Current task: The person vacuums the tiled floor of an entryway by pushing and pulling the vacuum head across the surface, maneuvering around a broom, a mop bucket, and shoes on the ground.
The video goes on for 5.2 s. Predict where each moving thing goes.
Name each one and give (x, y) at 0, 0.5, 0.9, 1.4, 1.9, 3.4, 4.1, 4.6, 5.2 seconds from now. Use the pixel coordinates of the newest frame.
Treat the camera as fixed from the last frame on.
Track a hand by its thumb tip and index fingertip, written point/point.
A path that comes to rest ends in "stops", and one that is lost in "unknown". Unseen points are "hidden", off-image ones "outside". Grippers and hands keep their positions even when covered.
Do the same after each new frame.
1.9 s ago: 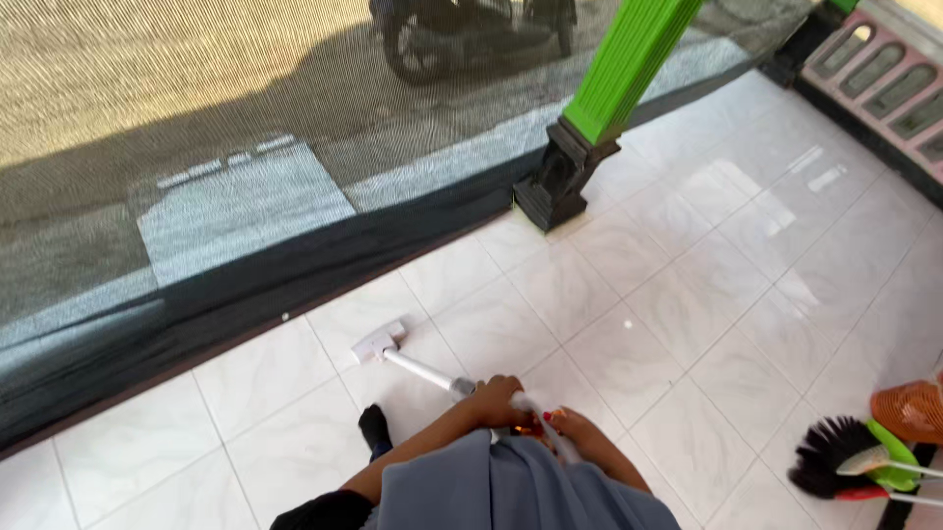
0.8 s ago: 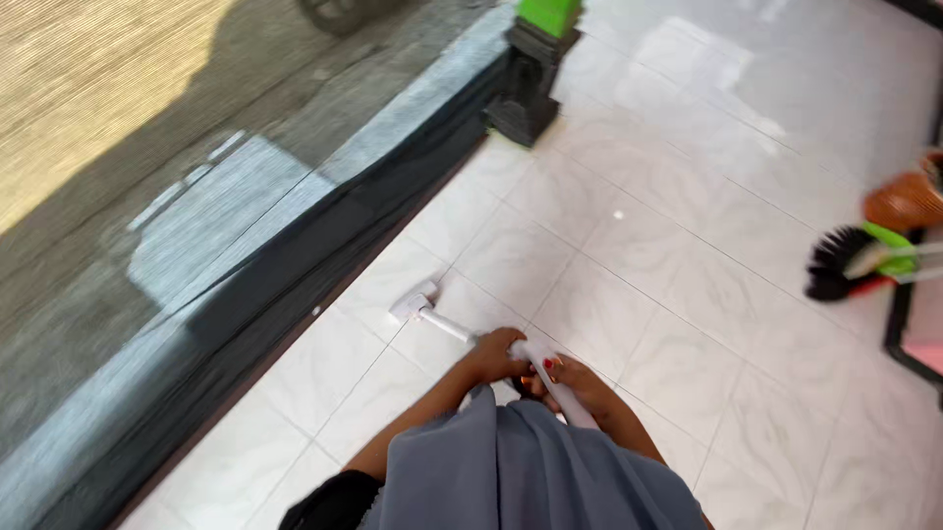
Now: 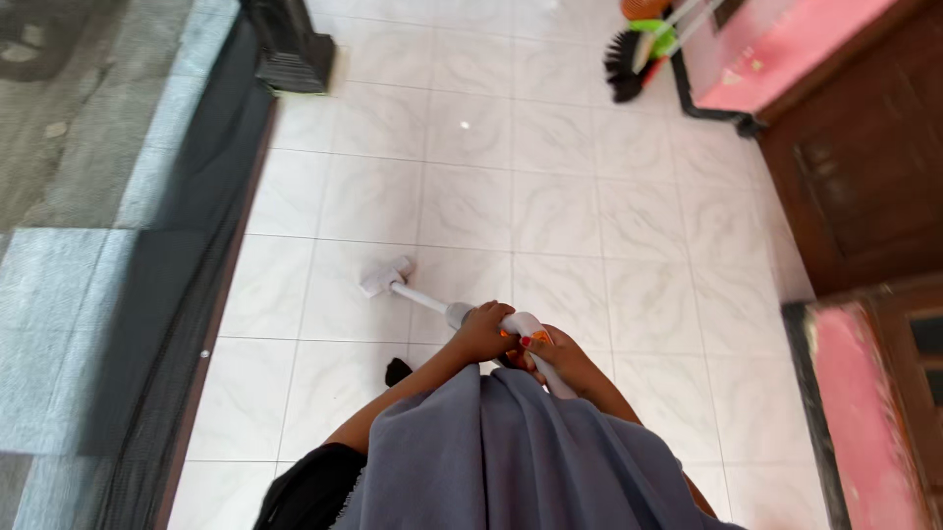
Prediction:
white stick vacuum cleaner: (455, 314) (661, 425) (700, 400) (751, 326) (807, 336) (897, 207) (837, 142) (780, 123) (660, 93)
left hand: (514, 343)/(510, 316) outside/(717, 494) (719, 498)/(731, 463) (775, 402)/(781, 374) (839, 415)/(838, 388) outside (914, 162)/(878, 155) (844, 119)/(813, 118) (709, 79)/(663, 81)
right hand: (527, 343)/(521, 342) (713, 528)/(701, 509) (732, 509)/(721, 494) (802, 401)/(783, 400) (868, 418)/(847, 416) outside (922, 162)/(899, 163) (868, 111)/(839, 113) (721, 65)/(709, 78)

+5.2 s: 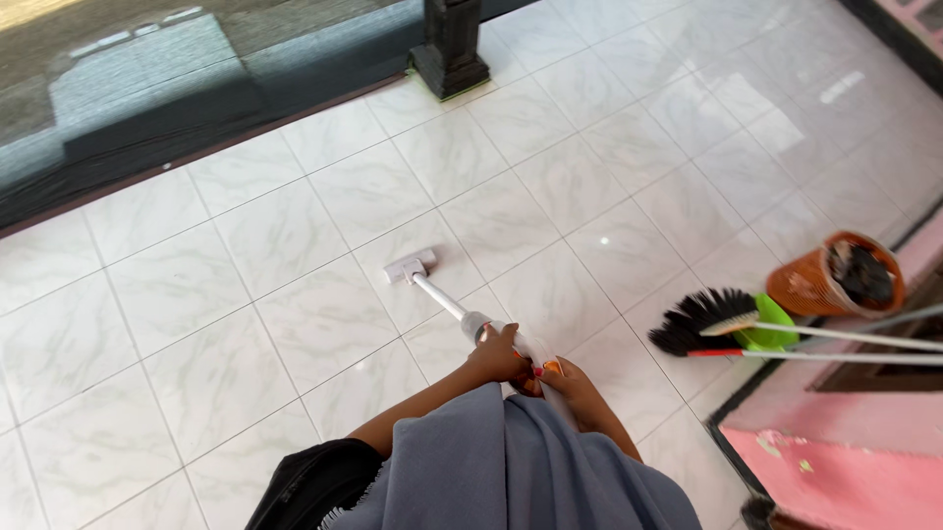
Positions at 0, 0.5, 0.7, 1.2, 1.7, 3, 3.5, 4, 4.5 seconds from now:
white stick vacuum cleaner: (470, 322) (467, 237) (464, 195) (430, 134) (353, 58) outside outside outside outside
left hand: (530, 367)/(512, 323) (532, 263)/(510, 234) (524, 216)/(502, 190) (491, 153)/(467, 134) (407, 62)/(394, 59) outside outside outside outside
right hand: (537, 367)/(532, 367) (533, 257)/(523, 254) (531, 208)/(522, 206) (496, 142)/(490, 150) (408, 45)/(407, 61) outside outside outside outside

